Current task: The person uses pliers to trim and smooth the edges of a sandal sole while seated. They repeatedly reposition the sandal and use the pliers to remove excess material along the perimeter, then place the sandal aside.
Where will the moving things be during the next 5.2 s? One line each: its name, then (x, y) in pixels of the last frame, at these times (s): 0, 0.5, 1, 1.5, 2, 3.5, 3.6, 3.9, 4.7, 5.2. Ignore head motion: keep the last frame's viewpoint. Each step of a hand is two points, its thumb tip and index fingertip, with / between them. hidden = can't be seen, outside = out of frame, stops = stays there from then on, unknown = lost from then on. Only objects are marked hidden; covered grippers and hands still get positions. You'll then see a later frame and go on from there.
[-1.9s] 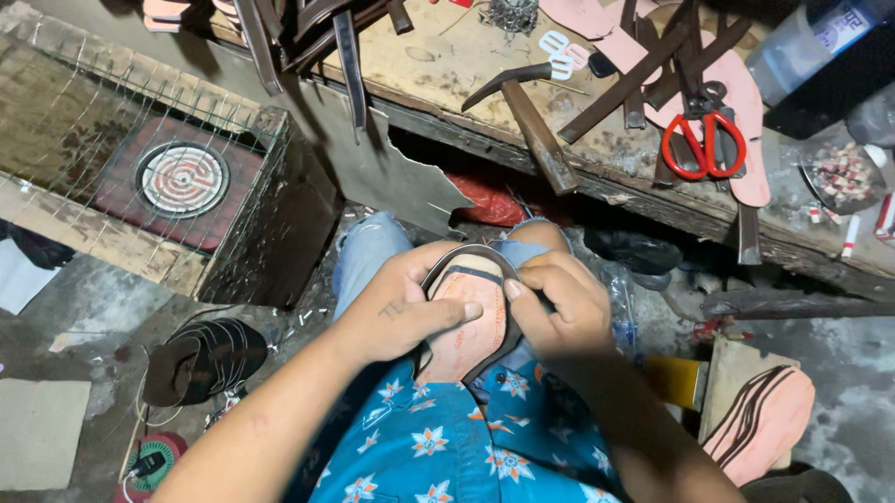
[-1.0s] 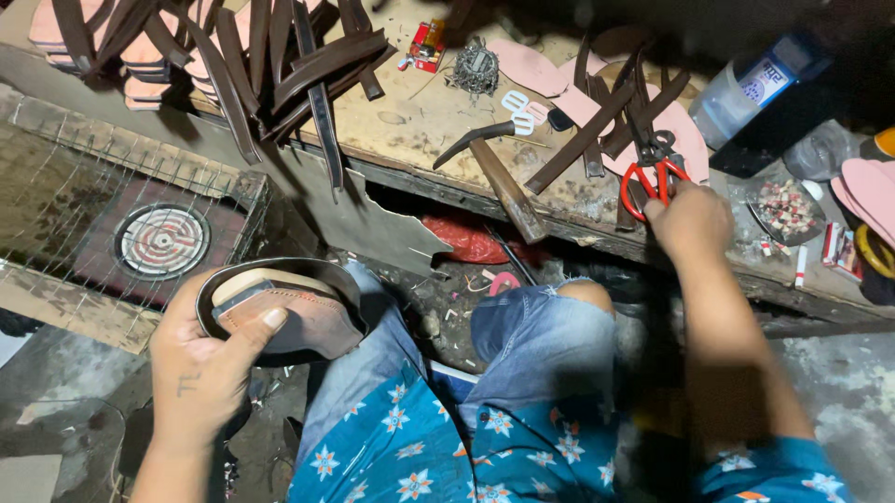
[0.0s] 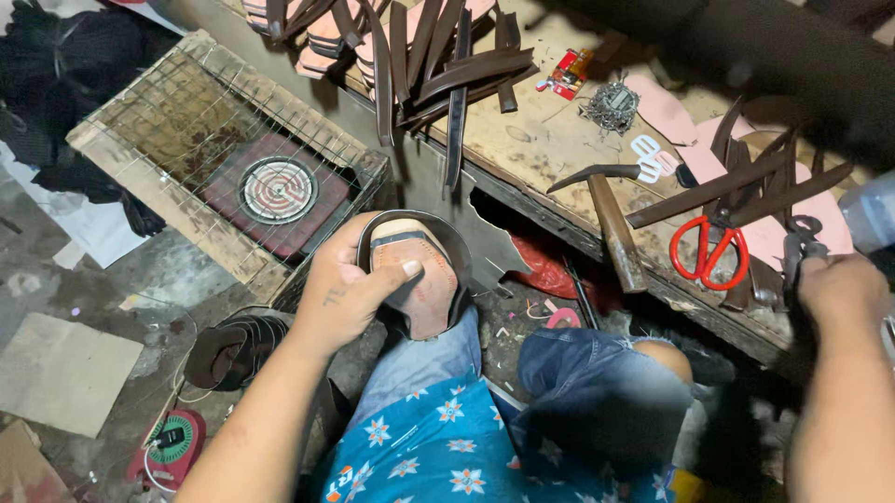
black shoe with pink sole on a last: (417, 275) (442, 266) (493, 331) (508, 353) (493, 305) (425, 255) (418, 258) (420, 260) (459, 266) (488, 273)
gray-handled metal pliers: (803, 251) (829, 281) (593, 404) (619, 440) (550, 349) (444, 277) (432, 285) (435, 286) hidden hidden
wooden-handled hammer: (613, 221) (613, 221) (613, 221) (613, 221) (613, 221) (613, 221) (613, 221) (613, 221) (613, 221) (631, 210)
left hand: (413, 269)/(412, 227) (448, 271)/(440, 227) (532, 379)/(560, 332) (566, 415)/(593, 380) (514, 326)/(534, 284) (402, 247)/(414, 217) (400, 236)/(405, 221) (404, 239)/(396, 225) (438, 241)/(433, 217) (490, 283)/(491, 243)
right hand: (804, 243)/(818, 259) (779, 303)/(749, 261) (589, 461)/(573, 409) (617, 496)/(607, 425) (532, 361)/(550, 333) (462, 310)/(478, 292) (456, 319)/(469, 296) (457, 317)/(466, 293) (594, 402)/(614, 349) (621, 254)/(622, 255)

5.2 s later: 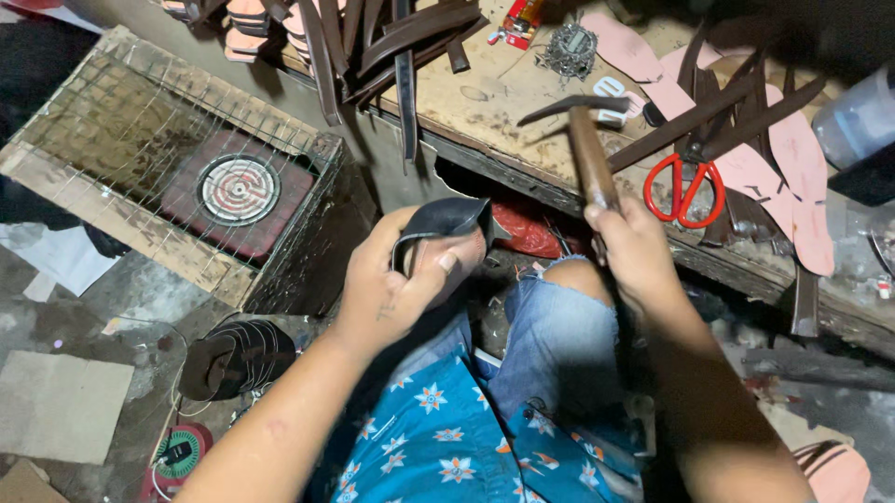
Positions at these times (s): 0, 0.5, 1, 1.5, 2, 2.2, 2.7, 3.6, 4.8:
black shoe with pink sole on a last: (445, 249) (498, 355) (491, 358) (445, 249) (404, 260) (396, 259) (429, 302) (402, 276) (476, 298)
gray-handled metal pliers: hidden (593, 447) (593, 447) (593, 447) (577, 421) (568, 422) (509, 378) (456, 309) (473, 348)
wooden-handled hammer: (592, 161) (669, 351) (630, 346) (736, 211) (740, 223) stops
left hand: (448, 259)/(443, 216) (546, 315)/(552, 311) (543, 317)/(545, 314) (437, 231)/(434, 189) (409, 251)/(397, 205) (407, 265)/(395, 224) (445, 336)/(448, 292) (424, 285)/(411, 247) (422, 332)/(439, 302)
right hand: (588, 209)/(590, 210) (645, 378)/(652, 365) (617, 362)/(635, 362) (722, 246)/(757, 219) (580, 427)/(599, 380) (577, 451)/(589, 391) (514, 391)/(487, 371) (442, 307)/(455, 287) (481, 368)/(481, 316)

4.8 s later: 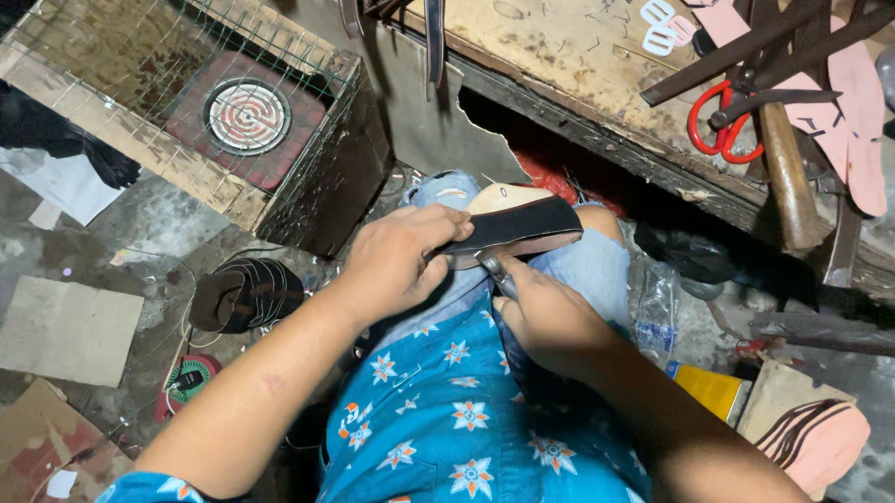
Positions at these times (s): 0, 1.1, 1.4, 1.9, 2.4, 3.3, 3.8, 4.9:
black shoe with pink sole on a last: (501, 231) (498, 227) (501, 226) (503, 228) (468, 218) (552, 273) (573, 244) (537, 265)
gray-handled metal pliers: (499, 275) (477, 266) (481, 265) (476, 260) (588, 254) (669, 305) (641, 267) (620, 293)
left hand: (442, 263)/(462, 232) (450, 252)/(460, 221) (466, 238)/(458, 224) (450, 261)/(459, 221) (457, 208)/(447, 142) (602, 304)/(630, 245) (609, 264)/(616, 224) (591, 282)/(614, 241)
right hand: (500, 305)/(501, 254) (485, 292)/(498, 280) (487, 292)/(496, 273) (474, 278)/(484, 260) (527, 278)/(550, 243) (651, 335)/(670, 292) (616, 273)/(637, 267) (607, 309)/(625, 302)

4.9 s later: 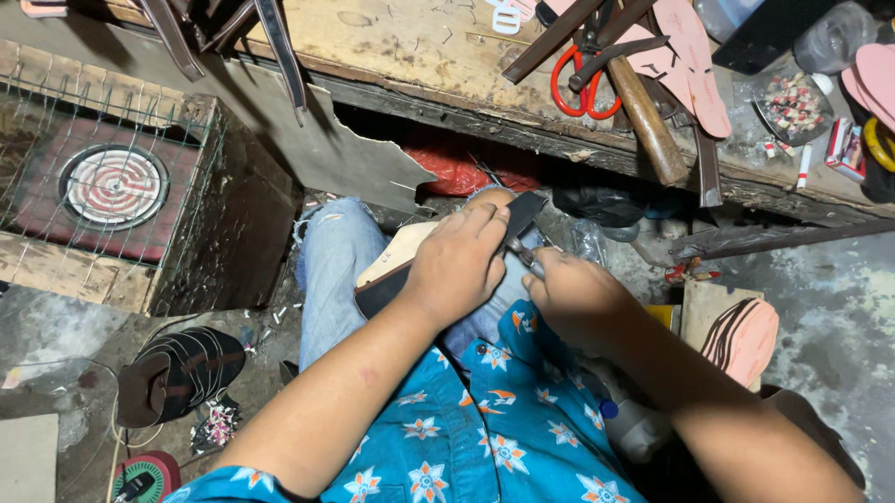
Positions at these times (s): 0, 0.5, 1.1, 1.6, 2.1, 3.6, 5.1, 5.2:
black shoe with pink sole on a last: (445, 254) (462, 248) (459, 252) (451, 245) (451, 240) (360, 201) (285, 217) (285, 215)
gray-handled metal pliers: (527, 258) (508, 241) (505, 252) (536, 251) (534, 332) (479, 365) (539, 314) (543, 315)
left hand: (500, 256)/(508, 211) (482, 232)/(490, 190) (486, 228)/(497, 213) (490, 243)/(480, 205) (463, 232)/(462, 188) (330, 184)/(364, 174) (290, 210)/(261, 165) (291, 207)/(256, 158)
right hand: (523, 277)/(539, 265) (509, 254)/(519, 242) (514, 282)/(527, 266) (530, 275)/(542, 251) (530, 348)/(540, 317) outside (534, 342)/(538, 300) (537, 344)/(547, 306)

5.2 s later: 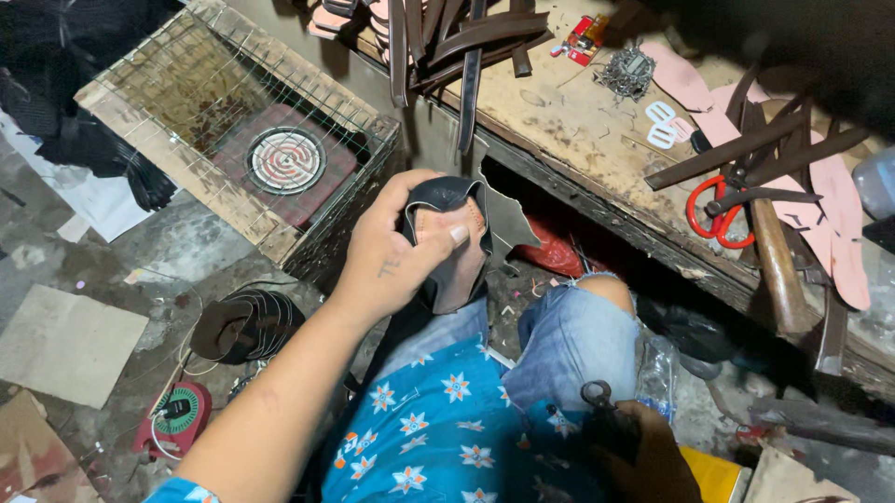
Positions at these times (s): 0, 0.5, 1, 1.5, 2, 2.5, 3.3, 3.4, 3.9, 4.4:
black shoe with pink sole on a last: (447, 238) (540, 279) (537, 308) (541, 318) (546, 297) (535, 310) (543, 301) (544, 301) (535, 312) (542, 315)
gray-handled metal pliers: (608, 416) (637, 366) (640, 360) (666, 376) (634, 335) (624, 336) (626, 323) (629, 319) (619, 334) (601, 352)
left hand: (456, 234)/(444, 187) (593, 279)/(595, 244) (594, 336)/(611, 296) (598, 354)/(624, 318) (601, 307)/(616, 278) (603, 328)/(620, 301) (610, 315)/(609, 291) (610, 316)/(611, 292) (598, 334)/(617, 308) (587, 339)/(612, 306)
right hand: (591, 443)/(613, 409) (610, 386)/(603, 354) (622, 379)/(620, 370) (639, 392)/(622, 379) (623, 322)/(611, 316) (614, 358)/(630, 331) (619, 337)/(631, 318) (624, 338)/(642, 319) (610, 353)/(631, 352) (594, 381)/(613, 372)

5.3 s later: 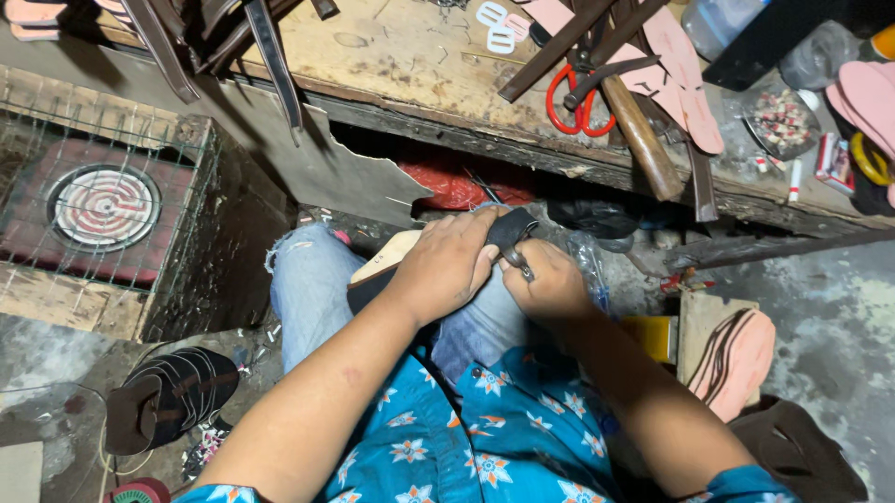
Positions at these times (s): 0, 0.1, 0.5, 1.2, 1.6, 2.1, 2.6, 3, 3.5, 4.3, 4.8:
gray-handled metal pliers: (519, 263) (516, 260) (508, 259) (523, 262) (520, 269) (529, 266) (529, 271) (519, 271) (532, 273) (533, 277) (535, 268)
left hand: (494, 253)/(500, 208) (490, 249)/(497, 205) (492, 243)/(499, 219) (495, 259)/(489, 225) (492, 258)/(502, 216) (500, 257)/(494, 232) (497, 265)/(494, 235) (502, 258)/(503, 228) (513, 264)/(503, 243) (516, 266)/(507, 246) (516, 264)/(499, 255)
right hand: (505, 266)/(513, 258) (506, 263)/(514, 251) (512, 291)/(522, 246) (522, 278)/(528, 264) (520, 291)/(527, 271) (528, 288)/(529, 260) (513, 275)/(520, 266) (518, 301)/(532, 274) (543, 295)/(554, 284) (541, 308)/(551, 300) (543, 293)/(556, 282)

